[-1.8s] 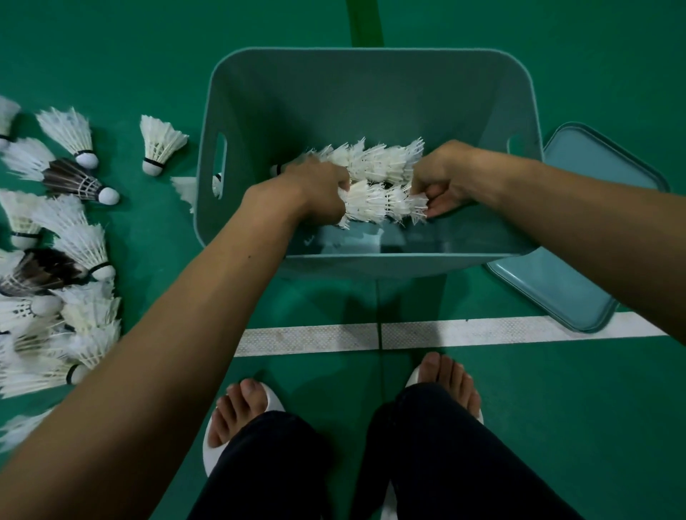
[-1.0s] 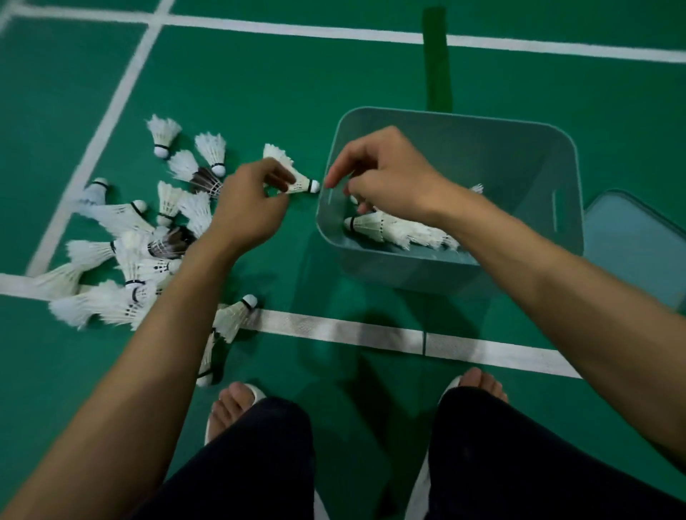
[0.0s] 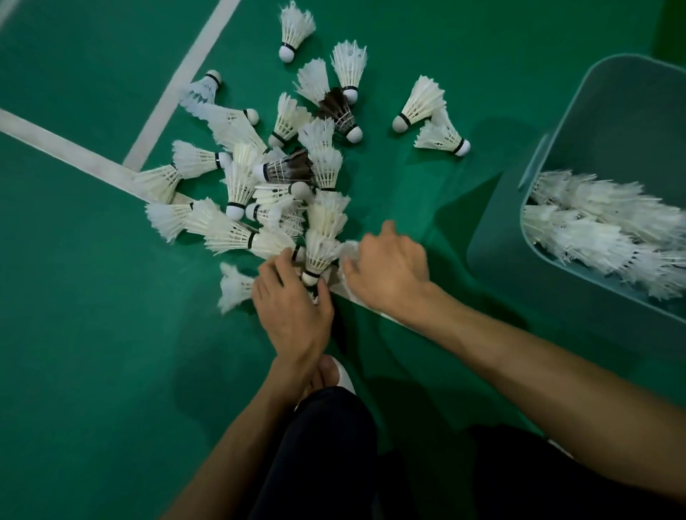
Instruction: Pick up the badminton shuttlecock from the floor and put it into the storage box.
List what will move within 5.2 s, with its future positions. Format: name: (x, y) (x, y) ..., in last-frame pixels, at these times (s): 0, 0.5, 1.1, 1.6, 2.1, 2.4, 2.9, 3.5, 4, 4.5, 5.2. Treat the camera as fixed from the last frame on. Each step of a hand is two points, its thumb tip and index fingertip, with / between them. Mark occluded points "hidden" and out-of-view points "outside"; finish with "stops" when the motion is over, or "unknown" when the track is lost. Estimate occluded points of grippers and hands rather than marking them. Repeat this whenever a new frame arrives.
white feather shuttlecock: (346, 255) (371, 240) (381, 241) (500, 133) (658, 259) (555, 263) (529, 264) (532, 256) stops
bunch of white shuttlecocks: (324, 236) (324, 236) (355, 221) (443, 134) (675, 164) (639, 164) (625, 172) (634, 242) (581, 231) (559, 229) (568, 226)
left hand: (323, 280)/(291, 259) (351, 256)/(309, 234) (348, 244)/(337, 240) (452, 131)/(431, 135) outside/(668, 120) outside/(632, 124) (675, 148)/(622, 136) (676, 266)/(664, 216) (629, 227)/(607, 182) (598, 212)/(588, 184) (670, 155)/(623, 195)
right hand: (348, 250)/(370, 252) (389, 205)/(406, 208) (382, 226)/(382, 226) (509, 107)/(500, 119) (670, 237)/outside (568, 261)/(576, 252) (553, 260)/(557, 250) (684, 216)/outside (600, 277)/(615, 277) (545, 270)/(551, 267) (656, 240)/(650, 228)

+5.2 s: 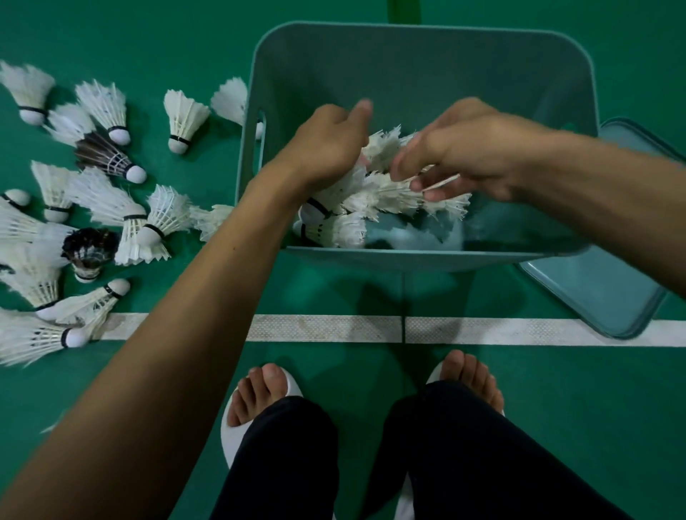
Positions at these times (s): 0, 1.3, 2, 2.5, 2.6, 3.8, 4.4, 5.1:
bunch of white shuttlecocks: (334, 193) (355, 226) stops
bunch of white shuttlecocks: (155, 223) (155, 223) (155, 223) (168, 206) (164, 210) (143, 13) (378, 98) (387, 100)
pair of white shuttlecocks: (211, 221) (211, 221) (211, 221) (199, 226) (197, 227) (284, 20) (433, 119) (429, 136)
left hand: (369, 101)/(367, 146) (340, 215)/(333, 220) (135, 224)/(136, 212) (182, 231)/(159, 189) (175, 230)/(150, 201) (175, 13)/outside (397, 110)/(381, 115) (419, 138)/(386, 125)
right hand: (393, 180)/(396, 168) (376, 228)/(389, 227) (180, 290)/(180, 288) (218, 256)/(190, 208) (217, 248)/(194, 211) (303, 23)/(319, 38) (456, 119)/(449, 120) (453, 118)/(461, 117)

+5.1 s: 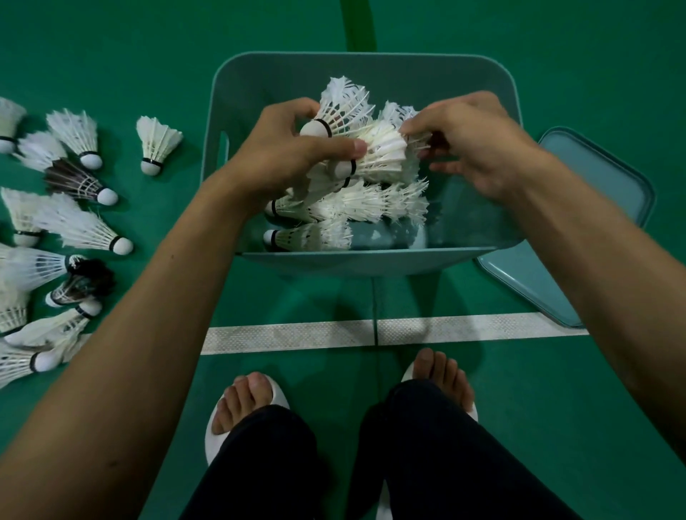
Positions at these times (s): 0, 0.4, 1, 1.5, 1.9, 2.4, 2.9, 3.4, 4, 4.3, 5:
bunch of white shuttlecocks: (338, 118) (317, 121) (316, 120) (322, 123) (330, 125) (340, 150) (336, 157) (345, 171) (359, 166) (374, 199) (303, 192)
pair of white shuttlecocks: (381, 148) (350, 157) (348, 154) (353, 158) (361, 160) (395, 221) (379, 236) (368, 231) (367, 237) stops
left hand: (367, 149)/(341, 140) (340, 144)/(311, 132) (336, 139)/(303, 123) (353, 139)/(314, 126) (354, 143)/(324, 136) (351, 152)/(328, 173) (340, 159)/(307, 147) (334, 156)/(312, 172) (355, 158)/(342, 175) (372, 191)/(351, 196) (327, 162)/(307, 164)
right hand: (400, 132)/(406, 130) (399, 214)/(410, 210) (376, 220)/(378, 223) (365, 233)/(358, 222) (395, 184)/(405, 189) (402, 206)/(410, 207) (389, 222)/(392, 218) (386, 222)/(386, 214) (395, 146)/(410, 166) (397, 179)/(409, 181) (414, 216)/(416, 217)

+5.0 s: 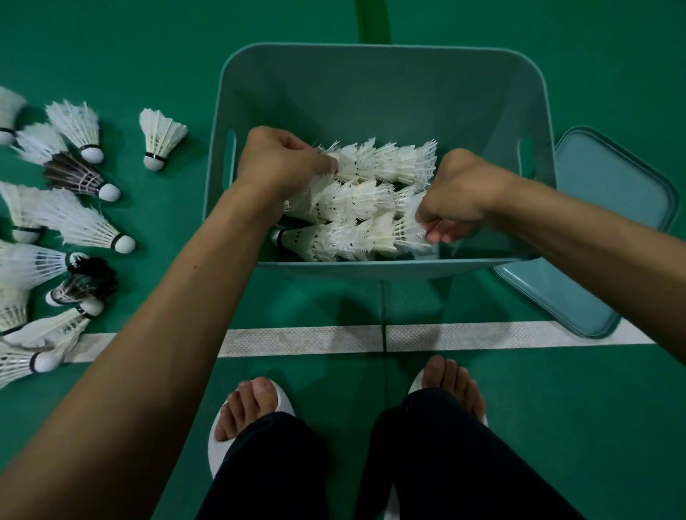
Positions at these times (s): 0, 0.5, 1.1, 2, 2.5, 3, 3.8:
bunch of white shuttlecocks: (313, 193) (358, 195) (428, 206) (416, 243) stops
nested white shuttlecocks: (84, 222) (84, 222) (84, 222) (84, 222) (84, 222) (84, 222) (104, 233)
narrow white shuttlecock: (57, 324) (57, 324) (57, 324) (57, 324) (57, 324) (29, 324) outside
left hand: (339, 162)/(318, 163) (348, 170)/(351, 163) (395, 215)/(385, 194) (369, 235)/(381, 229) (324, 148)/(337, 147) (51, 280)/(68, 276) (1, 330)/outside
right hand: (429, 221)/(432, 221) (411, 237)/(415, 233) (428, 191)/(447, 186) (436, 230)/(441, 230) (351, 155)/(361, 164) (116, 276)/(115, 262) (119, 260)/(110, 233)

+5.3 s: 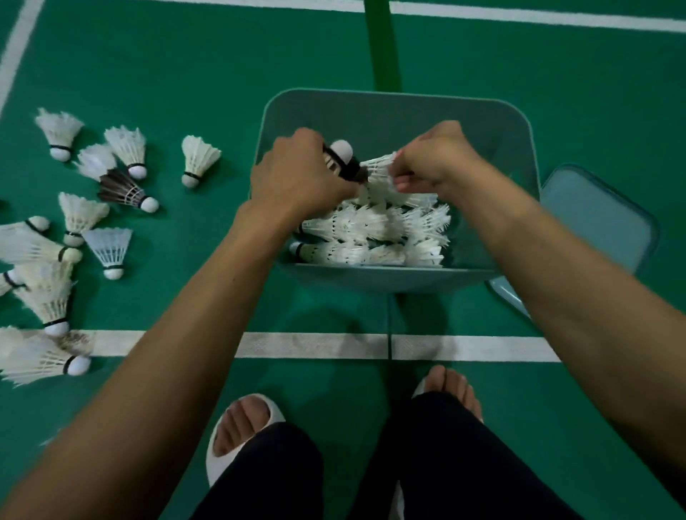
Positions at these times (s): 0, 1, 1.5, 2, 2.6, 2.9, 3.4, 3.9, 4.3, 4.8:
black feather shuttlecock: (349, 170) (361, 209) (382, 192) (352, 166) stops
nested white shuttlecocks: (381, 172) (316, 170) stops
narrow white shuttlecock: (336, 157) (347, 192) (337, 170) (338, 189) (340, 184) (352, 169) (369, 139) (381, 168) (369, 169) (367, 166)
left hand: (366, 185)/(330, 165) (360, 228)/(350, 205) (343, 200)/(335, 187) (323, 209)/(326, 190) (340, 216)/(329, 194) (364, 212)/(352, 186) (384, 120)/(383, 148) (334, 198)/(314, 149) (322, 180)/(317, 156) (309, 177)/(314, 139)
right hand: (392, 180)/(401, 163) (359, 182)/(367, 190) (397, 194)/(400, 184) (353, 173)/(362, 167) (359, 144)/(374, 158) (358, 170)/(365, 153) (382, 149)/(376, 174) (387, 158)/(395, 161) (366, 165)/(373, 165) (389, 147)/(396, 160)

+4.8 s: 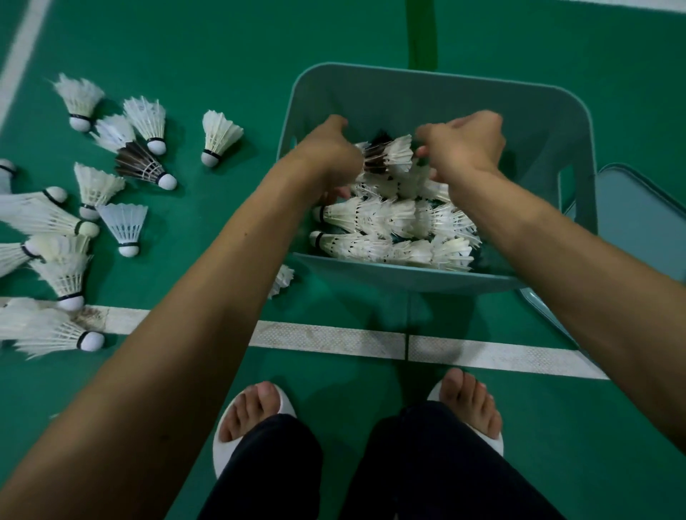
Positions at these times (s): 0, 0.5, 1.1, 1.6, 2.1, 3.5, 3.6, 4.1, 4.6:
white feather shuttlecock: (281, 280) (281, 280) (215, 217) (254, 158) (275, 135) (401, 201) (395, 207) (406, 207) (411, 225)
cream feather shuttlecock: (219, 137) (219, 137) (219, 137) (215, 137) (234, 128) (381, 162) (381, 169) (388, 173) (401, 179)
flattened white shuttlecock: hidden hidden (322, 141) (322, 141) (305, 150) (454, 158) (435, 155) (417, 155) (417, 155)
left hand: (337, 162)/(343, 120) (199, 204)/(213, 189) (215, 231)/(194, 223) (255, 173)/(235, 159) (279, 151)/(257, 145) (400, 218)/(380, 211) (391, 222)/(373, 213) (406, 220)/(379, 210) (388, 206)/(399, 204)
right hand: (425, 134)/(430, 149) (209, 206)/(212, 221) (213, 115)/(229, 117) (279, 116)/(287, 112) (289, 122)/(316, 136) (490, 137)/(489, 132) (471, 138)/(473, 132) (441, 137)/(450, 143) (474, 181)/(475, 180)

